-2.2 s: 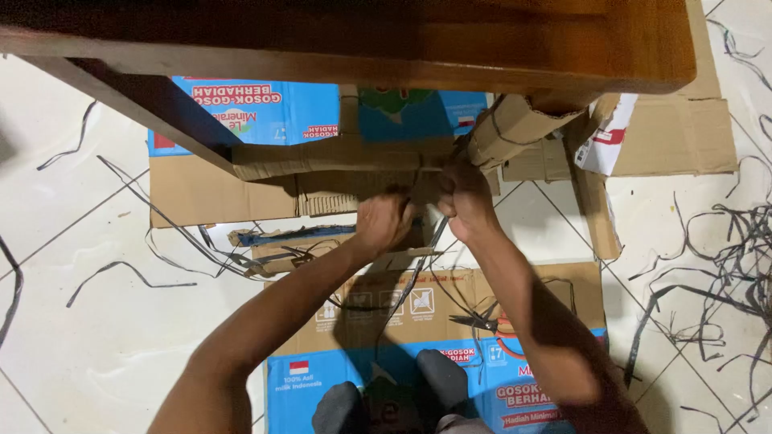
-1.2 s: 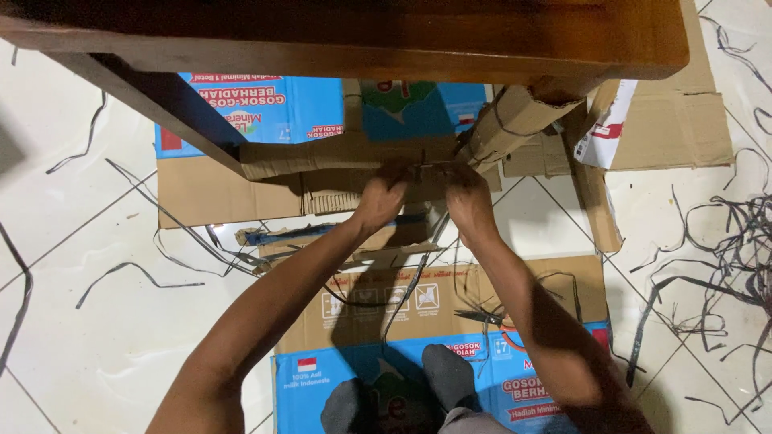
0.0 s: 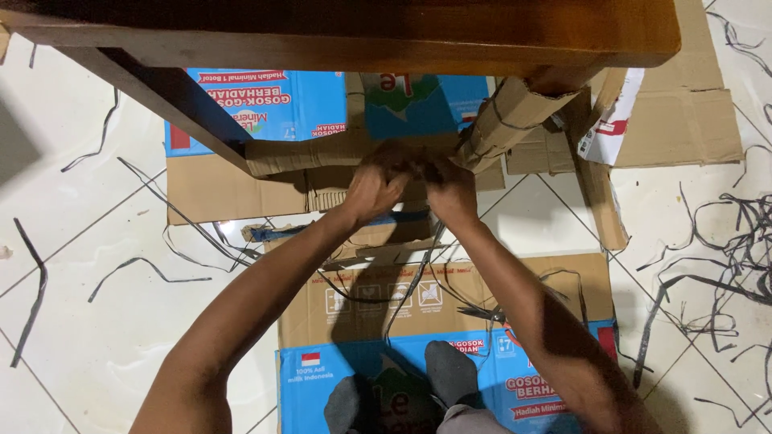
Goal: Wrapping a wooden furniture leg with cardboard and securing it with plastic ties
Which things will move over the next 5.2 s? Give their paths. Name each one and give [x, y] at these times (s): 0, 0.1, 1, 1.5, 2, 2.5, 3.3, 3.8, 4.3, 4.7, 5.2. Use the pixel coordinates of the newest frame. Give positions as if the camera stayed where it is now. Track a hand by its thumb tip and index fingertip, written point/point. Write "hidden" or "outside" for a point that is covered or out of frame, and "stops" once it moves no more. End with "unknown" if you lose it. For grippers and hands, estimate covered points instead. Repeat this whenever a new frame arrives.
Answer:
long black plastic tie: [435, 235] [435, 235] [435, 235] [432, 235] [428, 227] [432, 228] [434, 229] [438, 235] [439, 239] [433, 247] [430, 252]
left hand: [410, 167]/[404, 160] [410, 165]/[418, 148] [435, 158]/[429, 155] [437, 159]/[429, 150] [431, 161]/[426, 152] [427, 166]/[418, 149] [433, 156]/[427, 146] [420, 155]/[417, 154] [430, 140]/[425, 138] [422, 152]/[426, 145] [431, 166]/[418, 150]
right hand: [421, 167]/[415, 158] [419, 169]/[415, 162] [435, 164]/[434, 159] [427, 164]/[431, 155] [425, 167]/[419, 168] [422, 162]/[432, 170] [424, 168]/[437, 172] [432, 172]/[433, 174] [431, 183]/[435, 183] [437, 188]/[433, 205] [434, 203]/[422, 202]

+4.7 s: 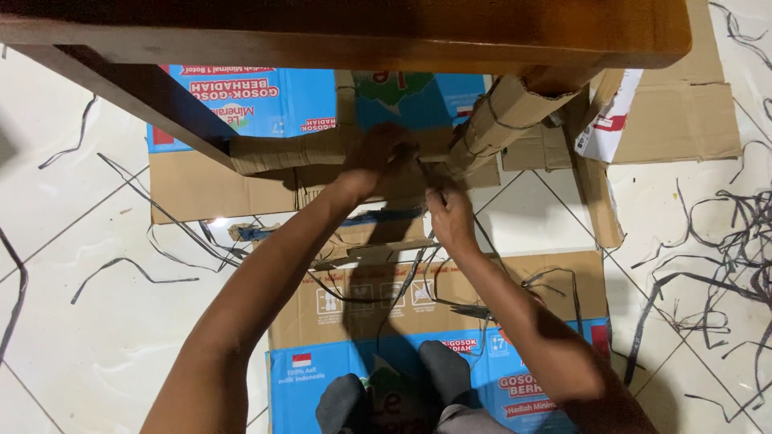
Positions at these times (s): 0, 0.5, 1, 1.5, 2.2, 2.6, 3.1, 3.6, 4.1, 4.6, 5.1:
orange-handled scissors: [493, 315] [493, 315] [493, 315] [513, 331] [502, 329] [581, 325] [461, 259] [443, 233] [441, 228] [436, 218] [440, 233]
long black plastic tie: [425, 247] [422, 253] [411, 268] [404, 257] [405, 263] [401, 257] [370, 259] [367, 253] [367, 252] [366, 253] [352, 266]
left hand: [414, 149]/[418, 141] [423, 164]/[411, 146] [424, 184]/[418, 191] [409, 190]/[414, 193] [413, 194]/[417, 197] [406, 194]/[408, 199] [388, 190]/[398, 189] [383, 189]/[390, 188] [383, 192]/[388, 198] [386, 193]/[394, 194] [366, 211]/[379, 194]
right hand: [429, 186]/[426, 203] [426, 203]/[414, 201] [420, 233]/[413, 234] [513, 293]/[514, 289] [508, 347]/[511, 336] [569, 341]/[582, 343] [476, 274]/[461, 261] [457, 240]/[442, 236] [451, 236]/[440, 234] [441, 222]/[434, 223] [450, 247]/[442, 241]

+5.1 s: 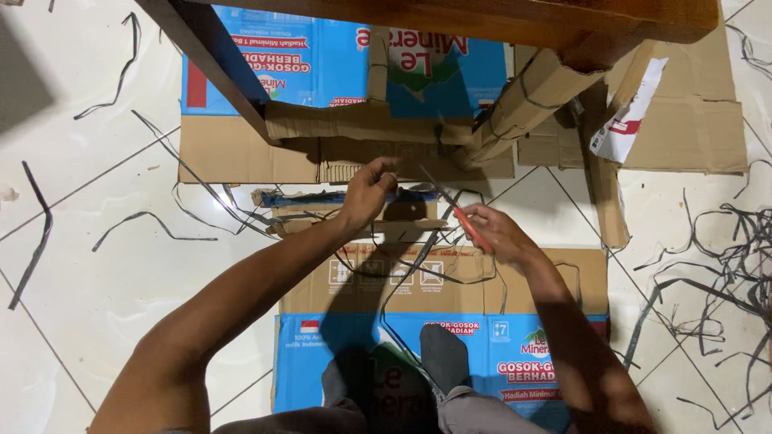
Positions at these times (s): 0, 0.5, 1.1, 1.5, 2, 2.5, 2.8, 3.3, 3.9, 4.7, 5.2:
orange-handled scissors: [457, 211] [477, 235] [481, 229] stops
long black plastic tie: [372, 231] [345, 254] [403, 200] [414, 227] [410, 218] [391, 194] [379, 189] [374, 194] [382, 174] [376, 169] [382, 158]
left hand: [391, 179]/[404, 165] [394, 192]/[393, 189] [365, 164]/[359, 150] [355, 132]/[356, 115] [366, 132]/[360, 108] [360, 151]/[347, 150] [366, 143]/[350, 144] [362, 116]/[352, 111] [359, 98]/[362, 100] [365, 110]/[363, 102] [356, 113]/[346, 122]
right hand: [466, 223]/[458, 218] [482, 230]/[487, 228] [402, 194]/[398, 195] [396, 208]/[396, 208] [389, 196]/[389, 196] [377, 155]/[373, 158] [372, 148]/[363, 141] [362, 142]/[371, 150] [374, 153]/[364, 166] [370, 166]/[369, 165] [371, 137]/[371, 133]

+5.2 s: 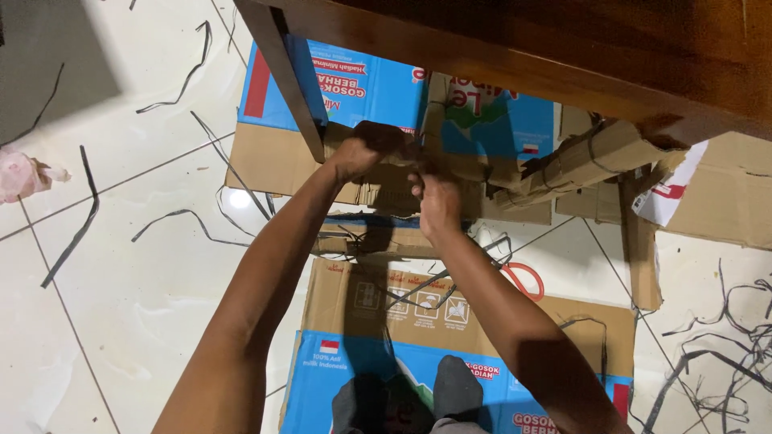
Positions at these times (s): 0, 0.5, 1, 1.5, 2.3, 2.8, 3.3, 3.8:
left hand: [406, 149]/[392, 155] [406, 159]/[394, 155] [387, 159]/[384, 158] [389, 163]/[382, 160] [429, 170]/[421, 145] [427, 164]/[416, 148] [403, 151]/[402, 153] [402, 157]/[396, 152]

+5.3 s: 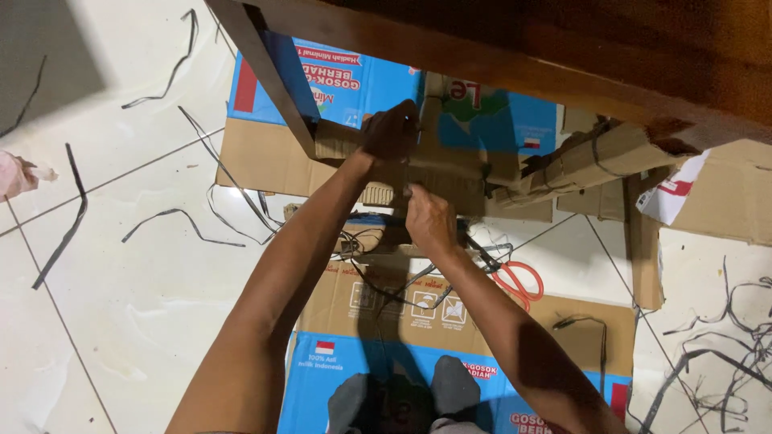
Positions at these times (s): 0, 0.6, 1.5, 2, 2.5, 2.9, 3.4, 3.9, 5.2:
long black plastic tie: [408, 184] [412, 187] [413, 171] [424, 173] [416, 159] [418, 159] [417, 160] [415, 166] [427, 197]
left hand: [410, 116]/[411, 124] [409, 125]/[412, 123] [413, 122]/[415, 115] [404, 130]/[406, 131] [393, 136]/[384, 139] [395, 165]/[370, 156] [398, 166]/[378, 155] [401, 169]/[391, 151] [395, 156]/[397, 150]
right hand: [413, 199]/[406, 192] [419, 206]/[411, 204] [422, 177]/[416, 190] [426, 165]/[426, 168] [419, 159]/[415, 155] [415, 157]/[415, 162] [411, 153]/[413, 155] [405, 153]/[413, 157] [405, 152]/[411, 153]

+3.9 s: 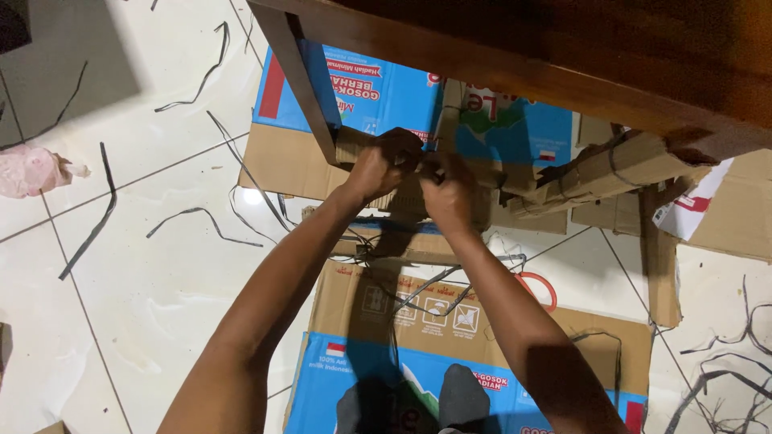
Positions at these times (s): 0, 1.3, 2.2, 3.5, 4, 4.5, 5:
long black plastic tie: [433, 175] [443, 205] [443, 212] [445, 212] [434, 194] stops
left hand: [419, 177]/[410, 159] [415, 163]/[417, 158] [418, 170]/[416, 154] [414, 170]/[409, 159] [417, 172]/[398, 170] [418, 152]/[412, 159] [420, 170]/[421, 160]
right hand: [424, 161]/[432, 165] [423, 161]/[429, 163] [420, 166]/[427, 161] [417, 166]/[425, 165] [431, 192]/[438, 201] [436, 200]/[433, 205] [436, 197]/[429, 196]

